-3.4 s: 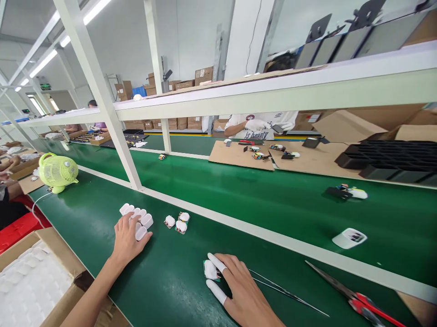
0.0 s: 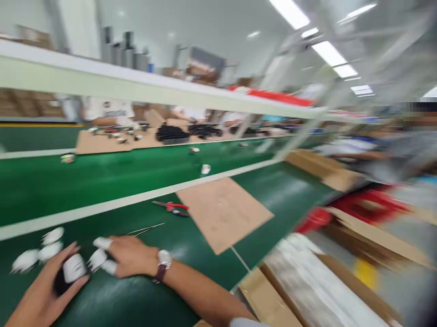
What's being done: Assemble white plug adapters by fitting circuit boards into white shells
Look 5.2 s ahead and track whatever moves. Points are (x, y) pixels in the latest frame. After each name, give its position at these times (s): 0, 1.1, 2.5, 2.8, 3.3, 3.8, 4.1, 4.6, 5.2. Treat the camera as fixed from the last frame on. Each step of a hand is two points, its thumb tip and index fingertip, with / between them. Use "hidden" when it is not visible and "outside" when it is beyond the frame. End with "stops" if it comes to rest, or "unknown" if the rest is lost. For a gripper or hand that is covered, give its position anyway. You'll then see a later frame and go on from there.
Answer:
white adapter shell: (74, 268) (73, 276) (86, 277) stops
circuit board with white cap: (97, 260) (85, 269) (88, 276) stops
metal tweezers: (145, 229) (145, 229) (145, 229) (145, 229) (145, 229) (104, 253) (106, 256) stops
left hand: (87, 269)/(81, 242) (79, 282)/(68, 247) (86, 285)/(80, 249) (85, 286)/(81, 249) (85, 284)/(82, 249) stops
right hand: (99, 271)/(93, 254) (99, 269)/(85, 250) (92, 279)/(79, 282) (93, 280)/(79, 279) (100, 269)/(88, 257) (115, 252)/(104, 255) (113, 255)/(103, 263) (109, 260)/(103, 270) (113, 257)/(111, 268)

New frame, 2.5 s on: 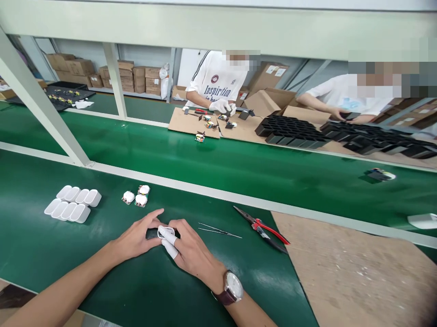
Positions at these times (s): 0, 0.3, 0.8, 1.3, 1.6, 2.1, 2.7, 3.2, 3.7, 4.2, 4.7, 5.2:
white adapter shell: (165, 233) (165, 229) (167, 231) (162, 230) (161, 230) (164, 231) (165, 232) (163, 233) (163, 233) (165, 232) (174, 227) (176, 221)
metal tweezers: (220, 231) (220, 231) (220, 231) (183, 226) (184, 229) (182, 232) (182, 231) (182, 231) (182, 231) (185, 219) (192, 217) (197, 217)
left hand: (161, 238)/(164, 208) (161, 238)/(165, 210) (162, 237)/(165, 210) (162, 234)/(164, 208) (163, 236)/(164, 208) (164, 238)/(166, 210) (164, 237)/(166, 209) (163, 236)/(166, 209) (163, 237)/(166, 209) (163, 239)/(165, 211) (162, 237)/(170, 233) (159, 219)/(161, 218)
right hand: (169, 239)/(161, 234) (169, 240)/(161, 232) (176, 236)/(170, 221) (191, 230)/(182, 227) (190, 233)/(180, 233) (184, 234)/(178, 238) (188, 234)/(184, 241) (185, 236)/(180, 242) (187, 235)/(185, 244) (192, 224)/(182, 220) (194, 221)/(185, 215) (187, 229)/(176, 222)

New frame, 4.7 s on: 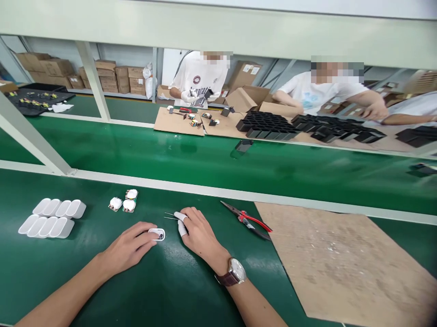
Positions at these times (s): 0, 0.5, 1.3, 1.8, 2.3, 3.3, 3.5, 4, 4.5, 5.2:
white adapter shell: (157, 234) (157, 230) (180, 195) (161, 175) stops
white adapter shell: (27, 224) (27, 224) (27, 224) (27, 224) (60, 227) (141, 224) (142, 224) (141, 226) (145, 229) (147, 232)
circuit board with white cap: (131, 194) (131, 194) (131, 194) (131, 194) (131, 194) (154, 217) (154, 216) (156, 221) (153, 231) (153, 232)
left hand: (152, 243)/(160, 238) (147, 224)/(150, 223) (150, 186)/(147, 180) (128, 162)/(123, 166) (76, 215)/(74, 208) (148, 232)/(144, 233) (148, 234)/(145, 234) (145, 238)/(145, 210) (147, 236)/(148, 211) (150, 238)/(150, 212)
right hand: (183, 221)/(175, 217) (176, 231)/(165, 225) (164, 246)/(159, 240) (171, 232)/(162, 226) (154, 211)/(143, 202) (167, 223)/(152, 210) (164, 222)/(151, 209) (164, 224)/(157, 210) (166, 239)/(155, 228) (162, 240)/(156, 233)

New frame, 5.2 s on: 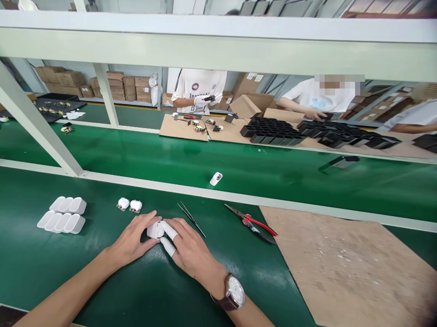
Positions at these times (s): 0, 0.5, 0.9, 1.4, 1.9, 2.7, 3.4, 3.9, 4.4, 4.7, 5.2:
white adapter shell: (154, 231) (159, 232) (161, 234) (160, 235) (161, 232) (162, 232) (164, 234) (158, 219) (158, 182) (150, 169) (158, 175)
metal tweezers: (192, 219) (192, 219) (192, 219) (192, 219) (183, 229) (180, 234) (186, 217) (190, 218) stops
left hand: (156, 237)/(156, 211) (155, 242)/(158, 216) (154, 241)/(158, 214) (155, 242)/(159, 217) (157, 239)/(159, 229) (157, 240)/(157, 223) (156, 240)/(164, 240) (147, 212)/(146, 211) (147, 182)/(145, 182) (141, 165)/(137, 167) (72, 223)/(69, 217)
right hand: (168, 238)/(162, 232) (162, 242)/(159, 234) (165, 241)/(156, 237) (170, 231)/(169, 216) (182, 227)/(175, 226) (183, 233)/(180, 242) (190, 219)/(181, 211) (175, 234)/(164, 230) (168, 235)/(163, 234) (170, 234)/(164, 233) (161, 225)/(154, 217)

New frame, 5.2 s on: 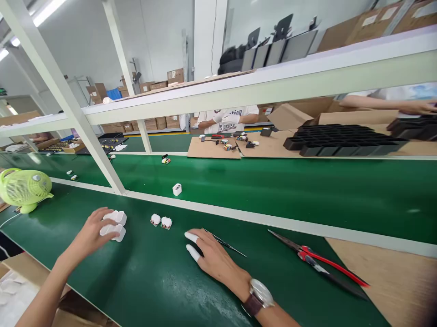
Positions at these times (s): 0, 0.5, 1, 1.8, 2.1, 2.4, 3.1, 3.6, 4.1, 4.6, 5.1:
white adapter shell: (104, 231) (149, 245) (181, 240) (183, 246) (184, 247) (183, 249) (186, 252) (187, 250) stops
circuit board with white cap: (166, 223) (183, 239) (197, 251) (194, 250) (192, 249) stops
left hand: (118, 230)/(116, 225) (148, 253)/(148, 253) (184, 253)/(184, 226) (182, 255)/(190, 234) (182, 256)/(188, 231) (181, 257)/(189, 232) (187, 261)/(193, 241) (183, 259)/(190, 243) (185, 256)/(190, 254) (185, 255)/(186, 241) (185, 255)/(192, 254)
right hand: (191, 244)/(184, 235) (180, 245)/(183, 242) (202, 263)/(196, 236) (200, 259)/(197, 238) (200, 262)/(195, 240) (202, 262)/(194, 241) (198, 262)/(194, 241) (193, 263)/(188, 246) (210, 245)/(204, 231) (197, 257)/(188, 244) (216, 242)/(209, 229)

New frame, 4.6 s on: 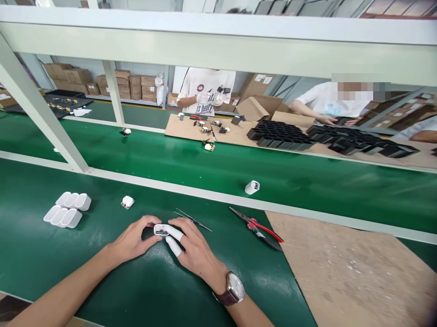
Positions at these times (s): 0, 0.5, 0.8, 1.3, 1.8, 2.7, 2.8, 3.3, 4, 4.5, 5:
white adapter shell: (162, 230) (165, 228) (168, 229) (166, 231) (169, 234) (166, 231) (167, 231) (169, 232) (171, 229) (145, 174) (145, 161)
metal tweezers: (193, 220) (190, 217) (191, 218) (179, 233) (179, 236) (180, 233) (179, 238) (181, 239) (198, 219) stops
circuit board with white cap: (54, 140) (54, 140) (54, 140) (54, 140) (54, 140) (54, 140) (54, 140) (54, 140) (54, 140) (54, 140) (161, 162)
left hand: (158, 236)/(160, 223) (159, 237)/(167, 236) (159, 234)/(165, 235) (161, 235)/(162, 212) (167, 244)/(166, 223) (162, 240)/(162, 217) (162, 239)/(164, 220) (162, 238)/(169, 225) (160, 234)/(165, 235) (138, 176)/(138, 168) (149, 167)/(146, 157)
right hand: (171, 238)/(163, 227) (188, 220)/(183, 209) (189, 219)/(183, 211) (180, 236)/(173, 235) (183, 241)/(179, 245) (186, 237)/(179, 239) (185, 240)/(179, 244) (187, 240)/(183, 245) (186, 224)/(179, 220) (176, 234)/(172, 234) (174, 236)/(174, 235)

